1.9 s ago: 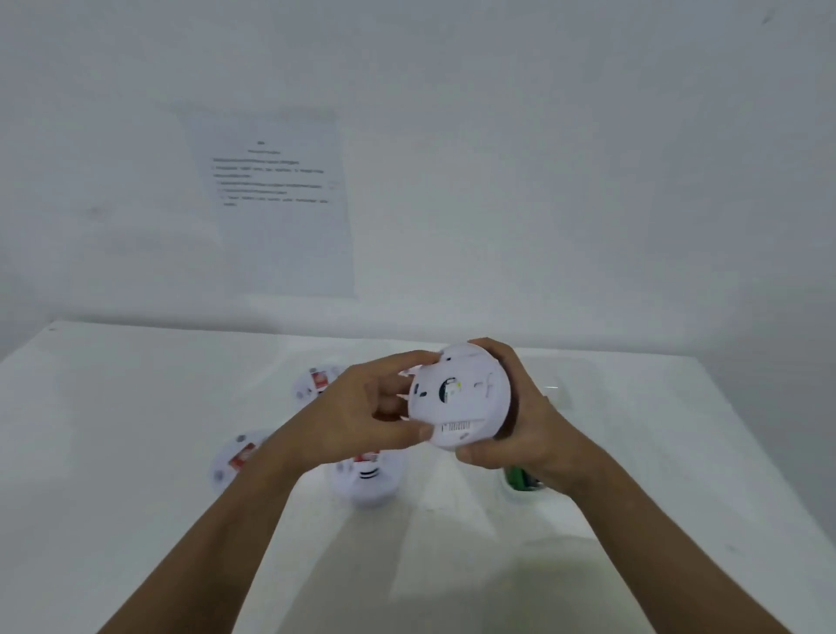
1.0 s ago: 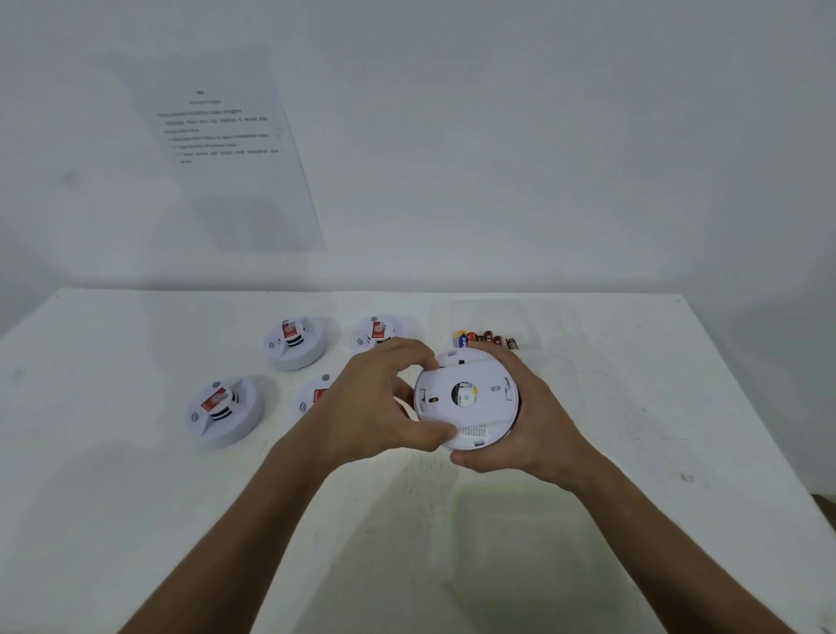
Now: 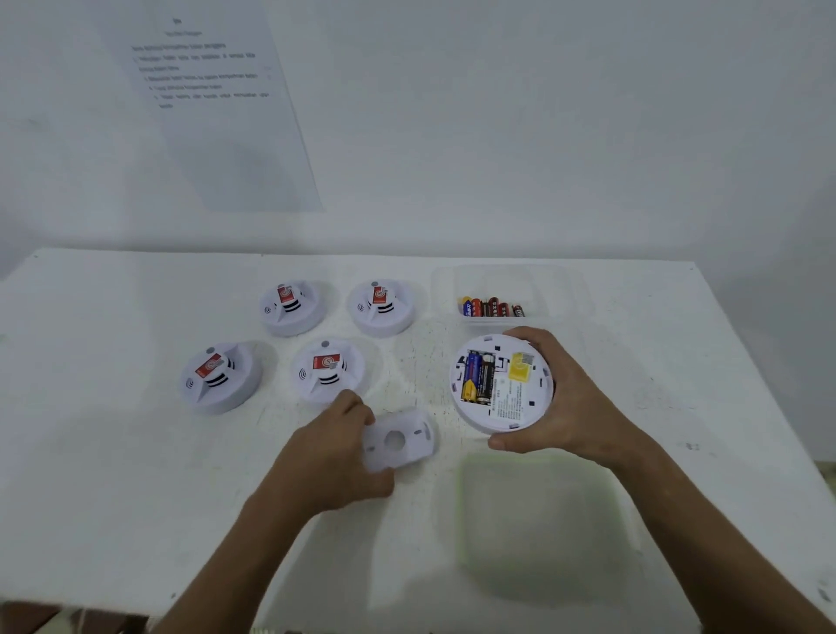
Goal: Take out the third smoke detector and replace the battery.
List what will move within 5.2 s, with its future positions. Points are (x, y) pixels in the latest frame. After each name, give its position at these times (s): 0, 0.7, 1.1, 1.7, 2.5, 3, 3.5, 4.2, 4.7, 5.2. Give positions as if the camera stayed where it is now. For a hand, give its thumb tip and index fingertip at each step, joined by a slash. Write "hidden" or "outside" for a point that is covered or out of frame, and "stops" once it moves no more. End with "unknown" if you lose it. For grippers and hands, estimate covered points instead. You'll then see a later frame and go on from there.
white round smoke detector: (502, 383) (491, 397) (505, 391) (593, 364) (619, 371) (608, 373) (601, 374) (631, 368) stops
white mounting plate: (396, 441) (413, 448) stops
blue and yellow battery: (470, 375) (462, 397) (474, 389) (551, 328) (513, 369) hidden hidden hidden (518, 362) (518, 362)
black battery: (486, 378) (475, 395) (492, 388) (590, 349) (615, 351) (611, 350) (596, 347) (542, 354) (550, 351) (550, 351)
left hand: (397, 478)/(375, 427) (465, 421)/(464, 387) (478, 406)/(494, 350) (539, 319)/(535, 325) (507, 349)/(503, 357) (591, 382)/(598, 339) (588, 389)/(576, 342) (545, 353)/(531, 344) (525, 300)/(516, 304) (535, 312)/(511, 305)
right hand: (497, 447)/(498, 345) (482, 451)/(483, 353) (496, 443)/(497, 347) (573, 418)/(593, 326) (599, 428)/(617, 337) (591, 428)/(603, 328) (577, 422)/(593, 333) (614, 422)/(627, 332) (614, 420)/(628, 332) (614, 415)/(630, 330)

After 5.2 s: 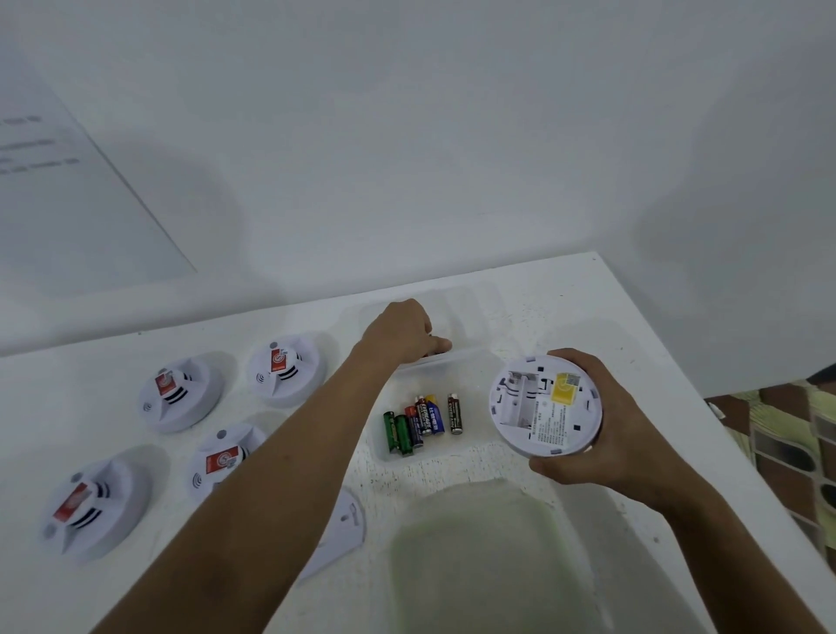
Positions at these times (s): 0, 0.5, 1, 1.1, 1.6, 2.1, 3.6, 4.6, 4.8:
white round smoke detector: (545, 407) (535, 402) (529, 411) (530, 412) (531, 413) (532, 410) (394, 476) (414, 535) (402, 548)
white mounting plate: (332, 533) (332, 533) (332, 533) (332, 533) (332, 533) (332, 533) (332, 533) (315, 543) (312, 560)
black Eveready battery: (436, 334) (439, 322) (503, 394) (506, 406) (511, 410) (515, 404) (375, 475) (394, 538) (383, 550)
red battery: hidden hidden hidden hidden (422, 350) (422, 350) (341, 498) (370, 553) (358, 563)
left hand: (450, 343)/(426, 339) (449, 307)/(438, 303) (514, 374)/(508, 358) (519, 381)/(512, 358) (509, 472)/(521, 386) (434, 337)/(417, 311) (361, 523)/(326, 434) (328, 576)/(296, 522) (328, 595)/(280, 565)
right hand: (535, 469)/(537, 363) (527, 464)/(530, 358) (513, 471)/(519, 354) (516, 474)/(521, 357) (523, 469)/(515, 362) (528, 473)/(523, 365) (402, 548)/(380, 426) (432, 623)/(389, 490) outside/(381, 495)

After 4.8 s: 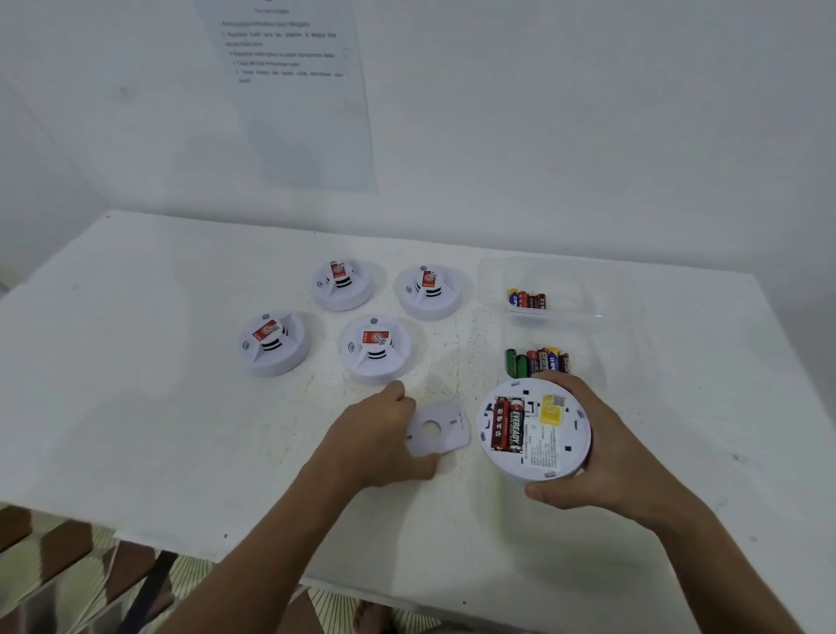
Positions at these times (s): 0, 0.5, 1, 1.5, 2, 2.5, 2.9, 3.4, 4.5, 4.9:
white round smoke detector: (534, 429) (443, 407) (380, 385) (349, 372) (349, 370) (349, 352) (328, 353) (319, 360) (316, 351) (311, 351)
white mounting plate: (432, 430) (418, 392) (372, 373) (342, 365) (349, 366) hidden hidden hidden hidden hidden
red battery: (500, 424) (421, 393) hidden hidden hidden hidden hidden hidden hidden hidden
left hand: (440, 459)/(404, 427) (409, 430)/(399, 378) (364, 407)/(383, 340) (332, 394)/(356, 337) (305, 398)/(355, 338) (294, 349)/(312, 292) (303, 399)/(321, 311) (296, 406)/(315, 319) (298, 399)/(308, 305) (296, 396)/(306, 312)
right hand: (529, 498)/(524, 386) (431, 466)/(442, 362) (368, 433)/(383, 338) (339, 415)/(355, 323) (341, 418)/(350, 324) (337, 400)/(348, 306) (331, 408)/(347, 315) (320, 412)/(342, 314) (319, 402)/(337, 312) (316, 405)/(329, 311)

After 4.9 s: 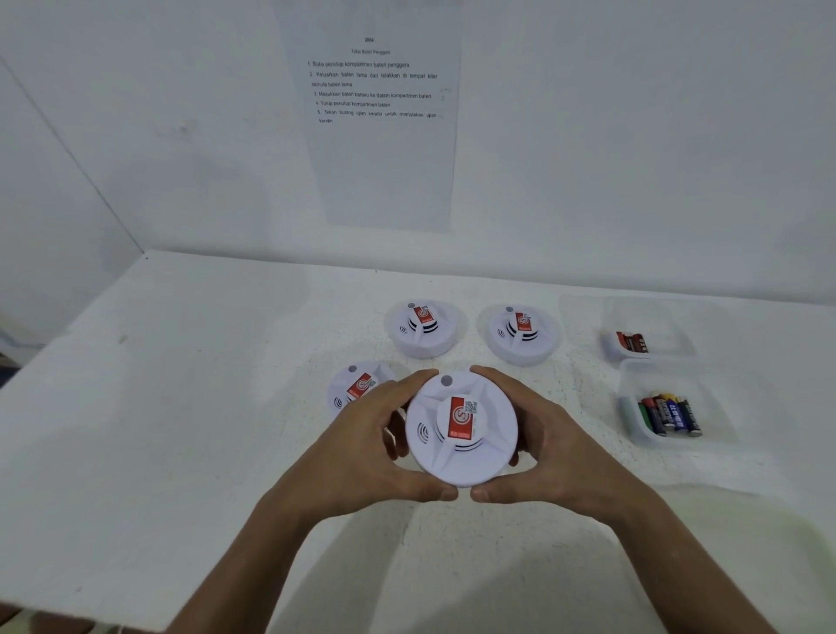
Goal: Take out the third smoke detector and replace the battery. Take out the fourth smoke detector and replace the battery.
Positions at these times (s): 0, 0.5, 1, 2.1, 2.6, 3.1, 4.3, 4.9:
white round smoke detector: (461, 426) (462, 424) (459, 424) (421, 385) (342, 311) (331, 325) stops
white round smoke detector: (423, 327) (423, 327) (423, 327) (423, 327) (423, 327) (423, 327) (454, 320) (676, 376)
left hand: (462, 485)/(458, 382) (460, 483)/(455, 380) (460, 485)/(457, 377) (419, 442)/(419, 340) (341, 349)/(345, 300) (333, 357)/(324, 317) (450, 353)/(446, 282) (634, 412)/(642, 332)
right hand: (470, 489)/(466, 375) (468, 485)/(466, 373) (466, 485)/(463, 373) (432, 440)/(420, 340) (357, 350)/(347, 296) (335, 361)/(351, 313) (451, 364)/(459, 277) (676, 452)/(661, 328)

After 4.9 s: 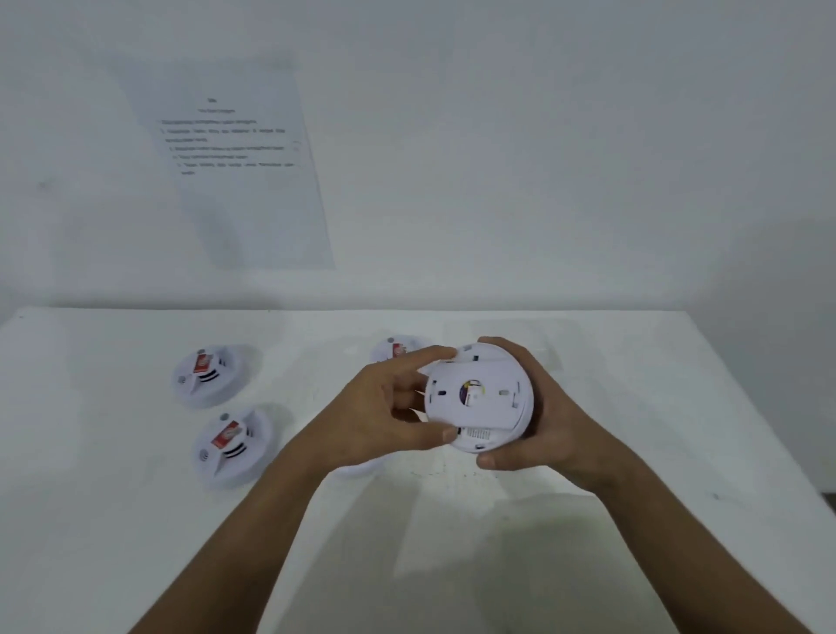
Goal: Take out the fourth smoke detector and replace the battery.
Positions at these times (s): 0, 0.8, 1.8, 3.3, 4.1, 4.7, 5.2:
white round smoke detector: (481, 397) (501, 452) (543, 469) (704, 449) (690, 443) (681, 441) (671, 442)
white mounting plate: (473, 393) (499, 448) (487, 507) stops
blue and yellow battery: hidden hidden (503, 463) (591, 396) (552, 436) stops
blue and yellow battery: hidden hidden (525, 466) (686, 442) (674, 434) (665, 435) (663, 433)
left hand: (448, 434)/(456, 359) (499, 493)/(479, 426) (499, 490)/(498, 441) (594, 398)/(595, 390) (612, 403)/(607, 391) (667, 459)/(660, 411) (670, 421)/(652, 410)
right hand: (482, 468)/(473, 353) (503, 510)/(483, 404) (548, 537)/(522, 424) (704, 514)/(682, 410) (687, 503)/(669, 402) (682, 493)/(651, 397) (673, 490)/(642, 401)

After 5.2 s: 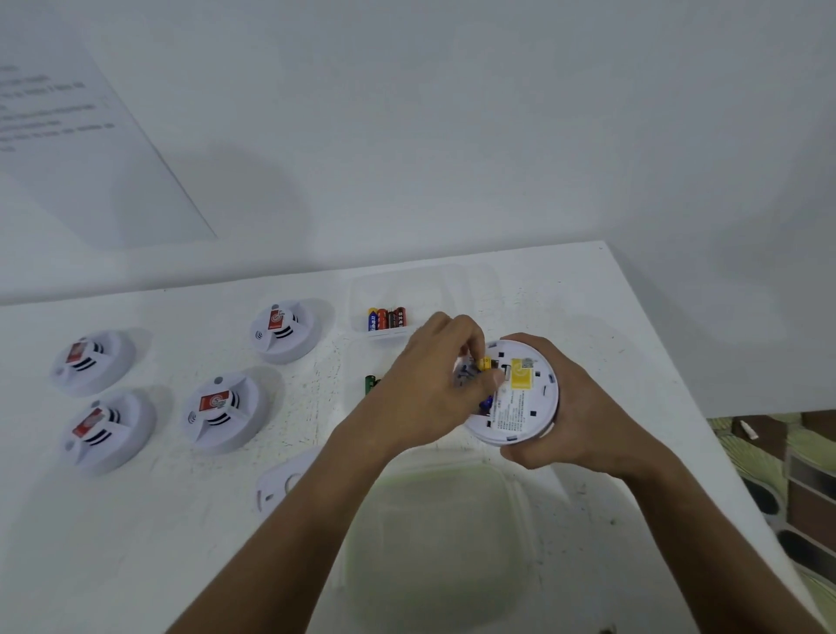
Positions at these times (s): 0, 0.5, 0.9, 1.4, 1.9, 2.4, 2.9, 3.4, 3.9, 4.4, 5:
white round smoke detector: (507, 392) (536, 395) (537, 394) (531, 394) (527, 391) (514, 380) (516, 391) (515, 389) (512, 385) (518, 390) (485, 380)
blue and yellow battery: (486, 384) (443, 374) (446, 377) (446, 377) (446, 377) (446, 377) (446, 377) (446, 377) (446, 377) (446, 377) hidden
red battery: (401, 316) (401, 316) (401, 316) (401, 316) (414, 309) (492, 341) (496, 382) (495, 384) (493, 379) (499, 385) (466, 376)
black and red battery: (393, 319) (393, 319) (393, 319) (393, 319) (393, 319) (393, 319) (393, 319) (393, 319) (393, 319) (391, 323) (421, 326)
left hand: (504, 370)/(483, 360) (454, 365)/(442, 354) (445, 346)/(434, 343) (407, 316)/(396, 295) (419, 309)/(415, 306) (490, 333)/(489, 316) (496, 458)/(502, 345) (497, 447)/(502, 356) (394, 305)/(385, 278) (405, 316)/(389, 309) (422, 318)/(418, 303)
right hand: (500, 444)/(489, 349) (533, 455)/(523, 358) (534, 456)/(526, 354) (526, 457)/(518, 354) (523, 449)/(516, 348) (504, 434)/(501, 331) (514, 447)/(499, 334) (512, 438)/(493, 332) (513, 444)/(495, 340) (516, 445)/(502, 344) (486, 446)/(469, 341)

